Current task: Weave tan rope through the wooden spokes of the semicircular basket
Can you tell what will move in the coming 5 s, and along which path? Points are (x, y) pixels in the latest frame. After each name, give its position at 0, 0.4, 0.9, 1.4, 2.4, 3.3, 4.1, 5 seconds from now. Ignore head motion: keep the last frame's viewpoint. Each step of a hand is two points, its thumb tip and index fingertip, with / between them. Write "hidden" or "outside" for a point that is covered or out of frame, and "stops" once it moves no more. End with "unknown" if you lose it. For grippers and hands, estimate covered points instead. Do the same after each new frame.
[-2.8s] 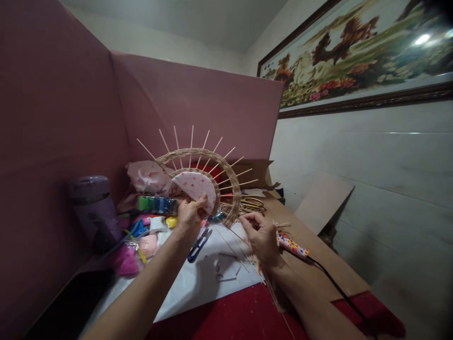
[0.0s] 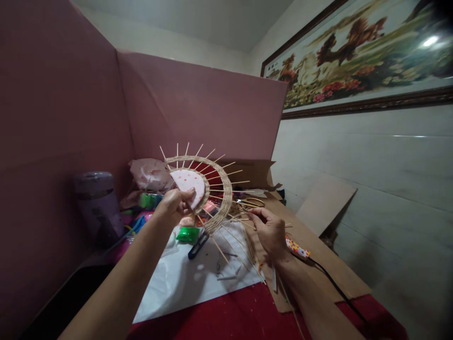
semicircular spoked basket frame: (200, 183) (201, 186) (214, 198) (224, 194) (241, 192) (249, 210) (257, 199) (252, 200)
tan rope: (248, 213) (253, 212) (250, 215) (248, 213) (259, 258) (261, 280) (230, 226) (216, 213)
left hand: (196, 192)/(196, 189) (196, 195)/(195, 190) (209, 203)/(205, 200) (223, 203)/(219, 195) (243, 216)/(248, 207) (236, 212)/(237, 200) (230, 226)/(227, 233) (216, 210)/(216, 211)
right hand: (250, 213)/(247, 213) (254, 210)/(252, 211) (251, 213)/(250, 214) (249, 211)/(248, 213) (250, 207)/(247, 198) (259, 206)/(256, 202) (266, 202)/(264, 200) (261, 205)/(261, 202)

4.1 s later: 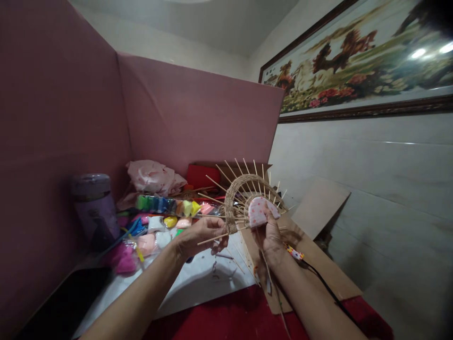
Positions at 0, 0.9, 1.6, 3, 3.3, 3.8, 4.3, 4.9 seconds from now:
semicircular spoked basket frame: (253, 202) (249, 203) (246, 207) (251, 204) stops
tan rope: (226, 230) (214, 216) (213, 217) (223, 233) stops
left hand: (226, 229)/(224, 236) (213, 214)/(213, 214) (216, 217)/(213, 219) (223, 237)/(219, 238) (222, 237)/(220, 237) (223, 240)/(219, 242) (221, 240)/(221, 242) (224, 237)/(222, 241)
right hand: (263, 205)/(261, 204) (257, 208)/(257, 206) stops

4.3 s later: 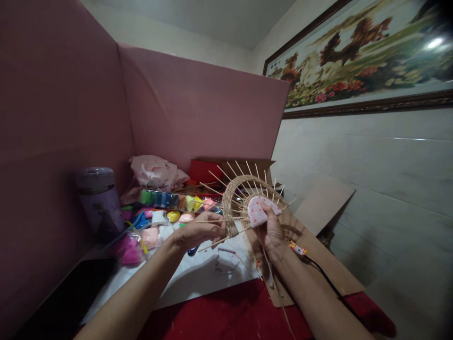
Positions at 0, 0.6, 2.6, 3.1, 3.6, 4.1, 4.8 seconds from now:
semicircular spoked basket frame: (253, 200) (254, 202) (246, 217) (244, 219) (242, 223) (241, 226) (240, 227)
tan rope: (226, 230) (226, 229) (192, 200) (194, 189) (202, 198) (200, 200) (185, 189)
left hand: (224, 234)/(223, 236) (227, 231)/(225, 235) (193, 200)/(190, 205) (197, 191)/(193, 194) (206, 198)/(201, 202) (206, 201)/(201, 203) (191, 190)/(189, 192)
right hand: (261, 205)/(261, 201) (260, 205)/(260, 201) (256, 208)/(255, 204) (252, 210)/(254, 206) (251, 212)/(250, 208) (249, 215)/(248, 209) (247, 216)/(241, 209)

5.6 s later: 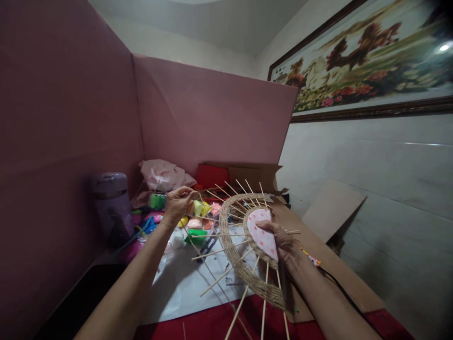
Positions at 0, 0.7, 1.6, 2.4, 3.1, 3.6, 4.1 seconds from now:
semicircular spoked basket frame: (249, 236) (248, 241) (247, 245) (250, 240) (268, 201) (237, 196) (220, 230)
tan rope: (195, 194) (206, 205) (195, 199) (205, 207) (263, 270) (260, 253) (257, 237)
left hand: (200, 192)/(196, 195) (212, 208)/(211, 210) (199, 197)/(196, 200) (210, 206)/(210, 206) (250, 220)/(253, 221) (221, 193)/(224, 190) (208, 214)/(215, 214)
right hand: (256, 226)/(248, 219) (256, 230)/(249, 229) (254, 234)/(246, 232) (256, 227)/(249, 223) unknown

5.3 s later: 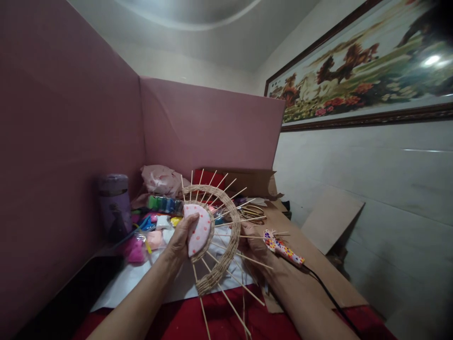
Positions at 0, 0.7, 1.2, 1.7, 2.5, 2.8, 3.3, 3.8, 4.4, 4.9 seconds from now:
semicircular spoked basket frame: (210, 230) (209, 229) (208, 230) (206, 229) (203, 227) (202, 226) (205, 211) (206, 186) (209, 187) (210, 190)
tan rope: (241, 241) (241, 239) (241, 235) (240, 228) (240, 218) (243, 219) (255, 211) (243, 195) (240, 207) (242, 210)
left hand: (199, 216)/(201, 216) (199, 216)/(199, 214) (198, 216)/(199, 215) (197, 215)/(200, 216) (193, 214)/(195, 214) (193, 214)/(195, 213) (194, 202)/(194, 200) (197, 178)/(196, 177) (202, 179)/(200, 178) (201, 181)/(203, 181)
right hand: (238, 219)/(232, 216) (234, 225)/(234, 229) (237, 220)/(232, 217) unknown

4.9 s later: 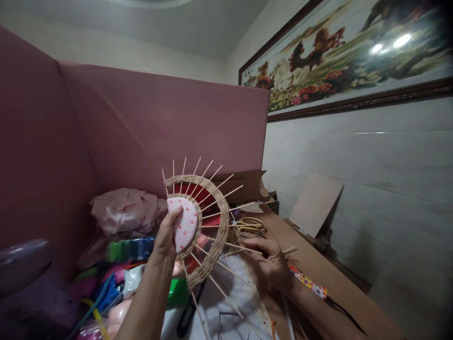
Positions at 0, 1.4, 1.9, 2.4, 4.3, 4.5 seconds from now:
semicircular spoked basket frame: (197, 220) (184, 204) (187, 199) (188, 204) stops
tan rope: (243, 243) (244, 236) (237, 247) (234, 251) (230, 259) (230, 257)
left hand: (183, 211)/(186, 208) (182, 212)/(178, 207) (187, 210)/(183, 206) (188, 212)/(184, 210) (193, 213)/(191, 212) (193, 212)/(192, 212)
right hand: (248, 249)/(241, 243) (250, 243)/(243, 236) (247, 256)/(238, 249) (249, 263)/(234, 254) (237, 269)/(226, 260) (238, 269)/(227, 260)

